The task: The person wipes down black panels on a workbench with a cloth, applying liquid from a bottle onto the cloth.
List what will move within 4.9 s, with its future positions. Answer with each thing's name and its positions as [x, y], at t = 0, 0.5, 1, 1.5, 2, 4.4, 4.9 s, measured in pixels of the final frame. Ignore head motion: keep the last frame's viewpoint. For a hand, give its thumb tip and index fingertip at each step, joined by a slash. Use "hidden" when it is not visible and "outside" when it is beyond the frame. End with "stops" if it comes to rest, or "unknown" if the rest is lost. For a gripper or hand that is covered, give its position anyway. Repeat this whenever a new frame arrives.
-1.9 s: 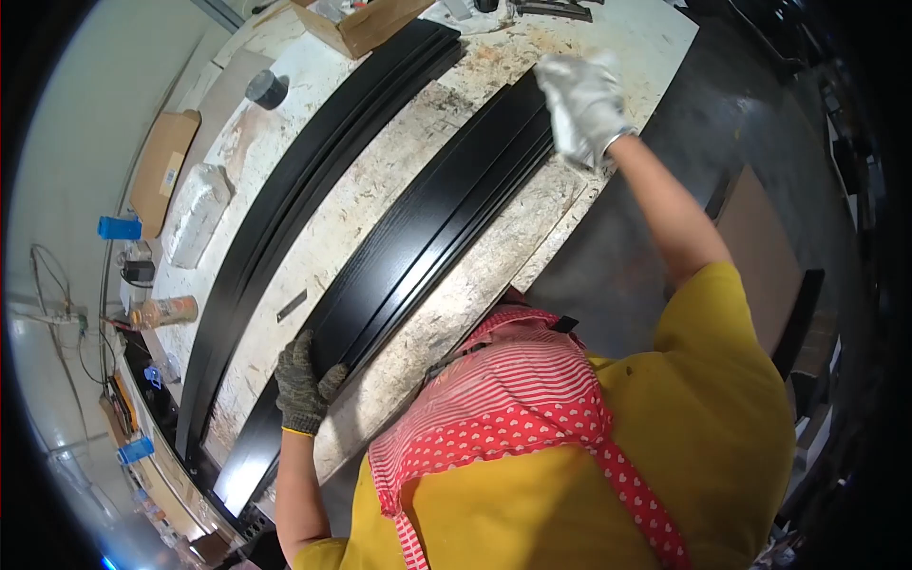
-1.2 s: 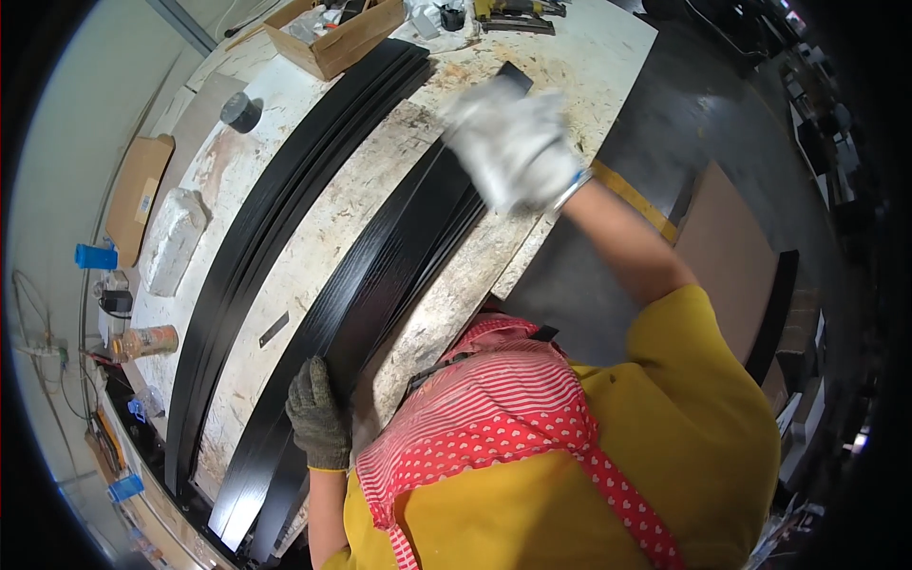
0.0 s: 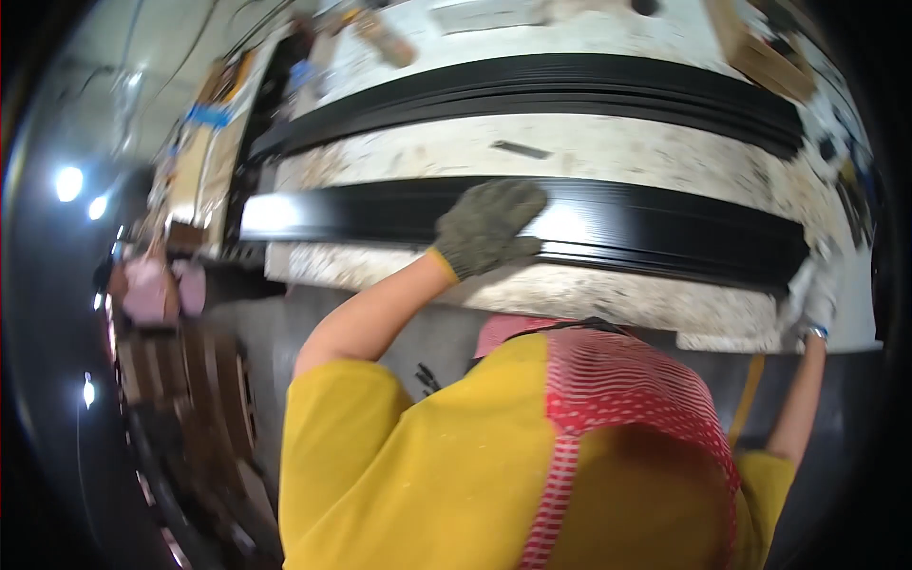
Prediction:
white cloth: [801, 285] [710, 233] [512, 209] [555, 233] [500, 248] [689, 253] [706, 248]
long black panel: [549, 208] [549, 208] [549, 208] [522, 188] [481, 102] [467, 72] [467, 72]
left hand: [539, 247]/[539, 195] [480, 230]/[463, 181] [413, 243]/[397, 189] [422, 250]/[419, 207] [340, 136]/[333, 93] [428, 253]/[439, 194] [440, 254]/[449, 193]
right hand: [817, 245]/[807, 230] [663, 221]/[651, 192] [498, 211]/[475, 189] [559, 206]/[555, 168] [502, 236]/[512, 206] [606, 231]/[612, 208] [635, 225]/[633, 217]

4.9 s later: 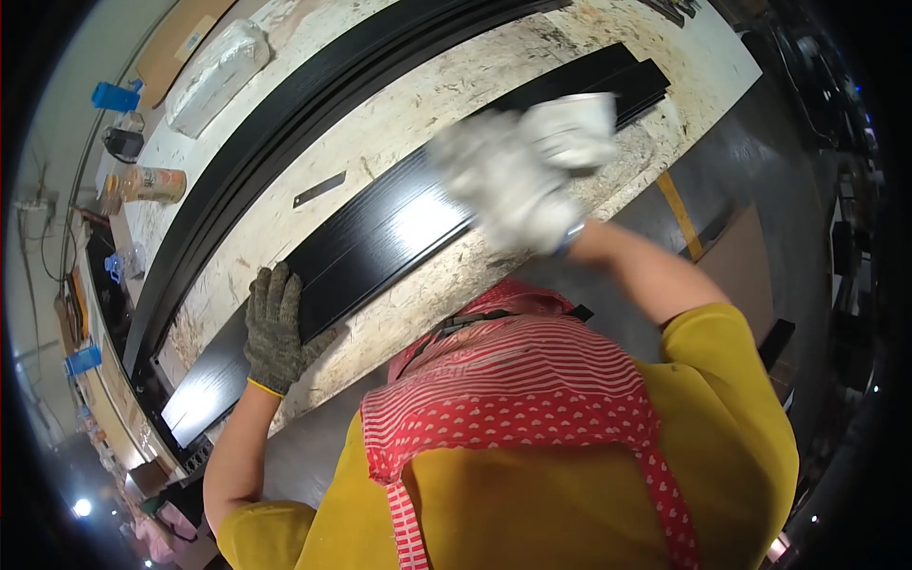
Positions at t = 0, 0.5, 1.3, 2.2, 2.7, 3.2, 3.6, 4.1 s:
white cloth: [556, 135] [625, 103] [576, 137] [249, 326] [212, 374] [194, 342] [192, 359] [190, 364]
left hand: [330, 330]/[294, 274] [318, 334]/[282, 282] [325, 338]/[281, 287] [252, 342]/[228, 327] [206, 390]/[191, 386] [204, 375]/[189, 361] [195, 383]/[186, 373] [192, 386]/[185, 376]
right hand: [474, 167]/[468, 161] [595, 74]/[602, 82] [486, 159]/[486, 122] [523, 89]/[530, 55] [472, 124]/[478, 95] [463, 138]/[475, 109] [349, 170]/[364, 158] [346, 179]/[345, 169]

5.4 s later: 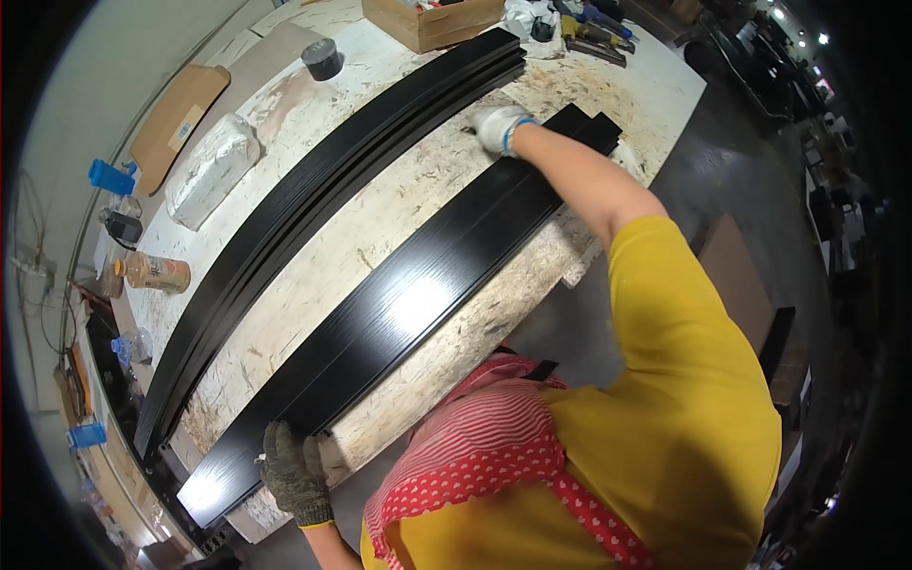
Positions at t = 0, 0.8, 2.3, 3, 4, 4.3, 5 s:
white cloth: [262, 462] hidden [297, 459] [294, 463] [316, 457] [276, 502] [233, 549]
flat metal scraper blade: [469, 130] [514, 86] [606, 85] hidden hidden hidden hidden
long black panel: [388, 282] [397, 284] [401, 255] [395, 256] [371, 299] [353, 303] [299, 376]
left hand: [306, 444]/[280, 428] [318, 447]/[273, 415] [298, 413]/[272, 367] [294, 419]/[267, 375] [302, 412]/[276, 376] [316, 394]/[285, 362] [204, 521]/[188, 509]
right hand: [479, 137]/[478, 130] [523, 91]/[527, 86] [595, 96]/[597, 102] [558, 110]/[558, 111] [431, 264]/[437, 265] [443, 215]/[444, 203] [298, 366]/[304, 356]

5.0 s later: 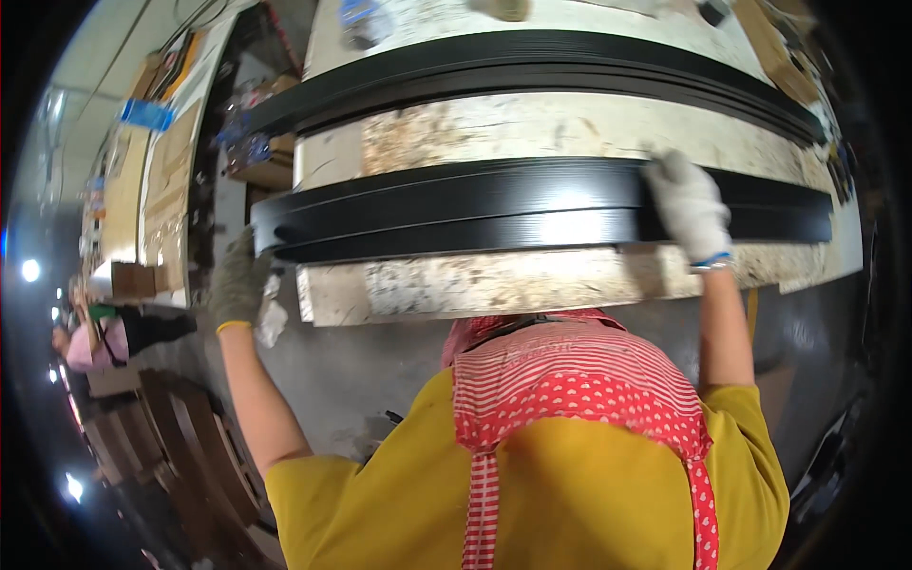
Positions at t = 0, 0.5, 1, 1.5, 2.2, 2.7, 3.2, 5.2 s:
white cloth: [271, 313] [287, 291] [279, 255] [254, 238] [250, 269] [277, 298] [294, 295] [453, 169]
flat metal scraper blade: hidden hidden hidden [614, 126] [735, 156] [537, 170] [289, 232] [645, 117]
long black panel: [549, 182] [560, 176] [544, 166] [552, 191] [556, 170] [589, 168] stops
left hand: [264, 254]/[250, 228] [268, 248]/[261, 236] [249, 253]/[252, 225] [237, 223]/[234, 210] [231, 232]/[221, 222] [285, 268]/[268, 237] [293, 264]/[276, 238] [469, 215]/[444, 168]
right hand: [650, 174]/[658, 173] [316, 230]/[320, 228] [517, 102]/[526, 95] [632, 144]/[625, 124] [737, 162]/[734, 174] [386, 216]/[397, 211] [283, 246]/[297, 239] [639, 125]/[638, 134]

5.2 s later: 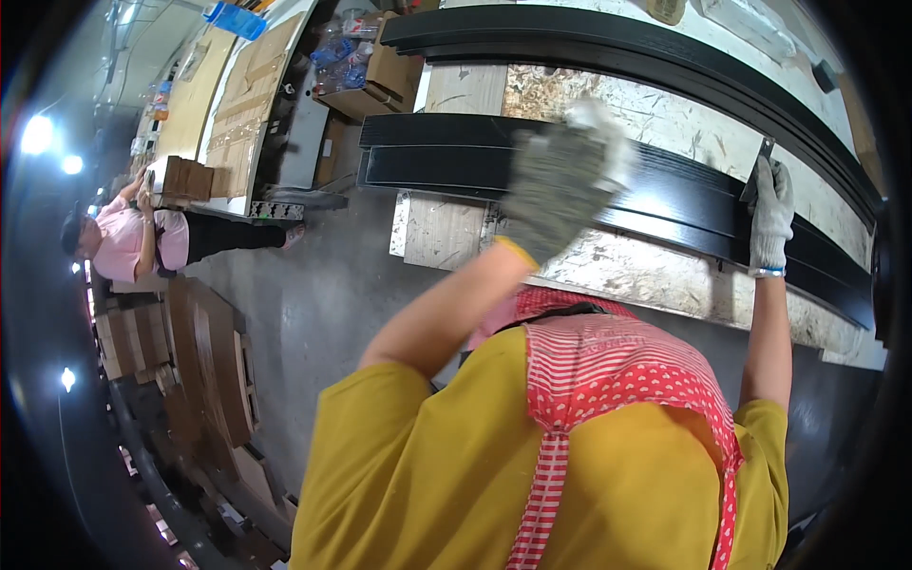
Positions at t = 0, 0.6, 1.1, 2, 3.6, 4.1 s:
white cloth: [601, 142] [667, 154] [426, 120] [771, 213] hidden [871, 273]
flat metal scraper blade: [762, 154] [759, 160] [802, 195] [844, 206] [805, 317] [805, 317]
long black panel: [670, 178] [670, 178] [670, 178] [670, 178] [756, 201] [749, 195]
left hand: [604, 192]/[594, 139] [631, 215]/[644, 163] [435, 156]/[414, 127] [761, 221]/[768, 190] [798, 251]/[805, 207] [809, 244]/[805, 201]
right hand: [760, 159]/[756, 167] [759, 163]/[755, 172] [801, 219]/[799, 196] [851, 227]/[845, 226] [875, 290]/[873, 289] [867, 282]/[867, 273]

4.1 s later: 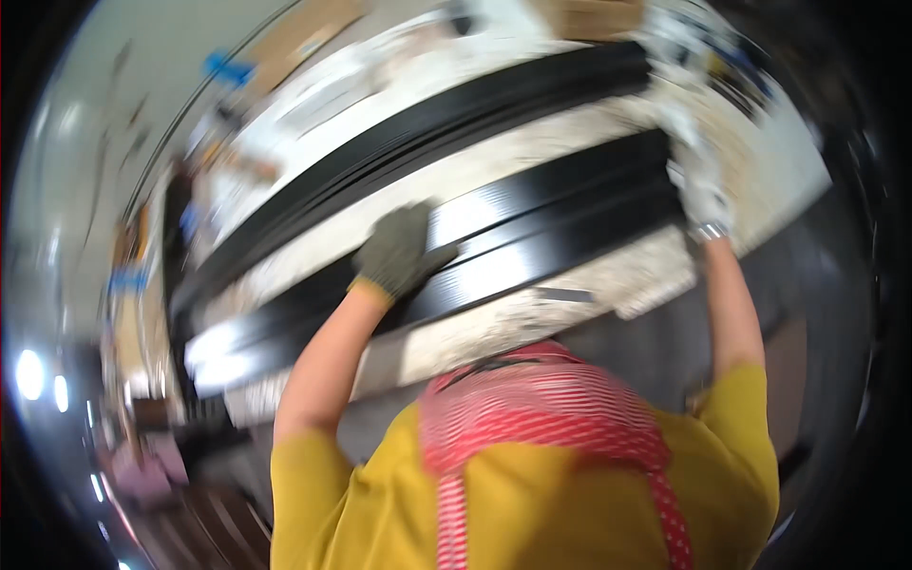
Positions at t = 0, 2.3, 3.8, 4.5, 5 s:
white cloth: [681, 131] [346, 238] [361, 257] [359, 256] [352, 259]
flat metal scraper blade: [564, 295] [564, 295] [498, 242] [749, 177] [739, 160]
long black panel: [463, 217] [508, 174] stops
left hand: [456, 247]/[428, 210] [362, 269]/[351, 232] [365, 282]/[351, 256] [359, 280]/[349, 255] [357, 284]/[346, 256]
right hand: [678, 150]/[677, 137] [590, 275]/[596, 253] [538, 264]/[537, 258] [732, 181]/[728, 186] [737, 179]/[737, 180]

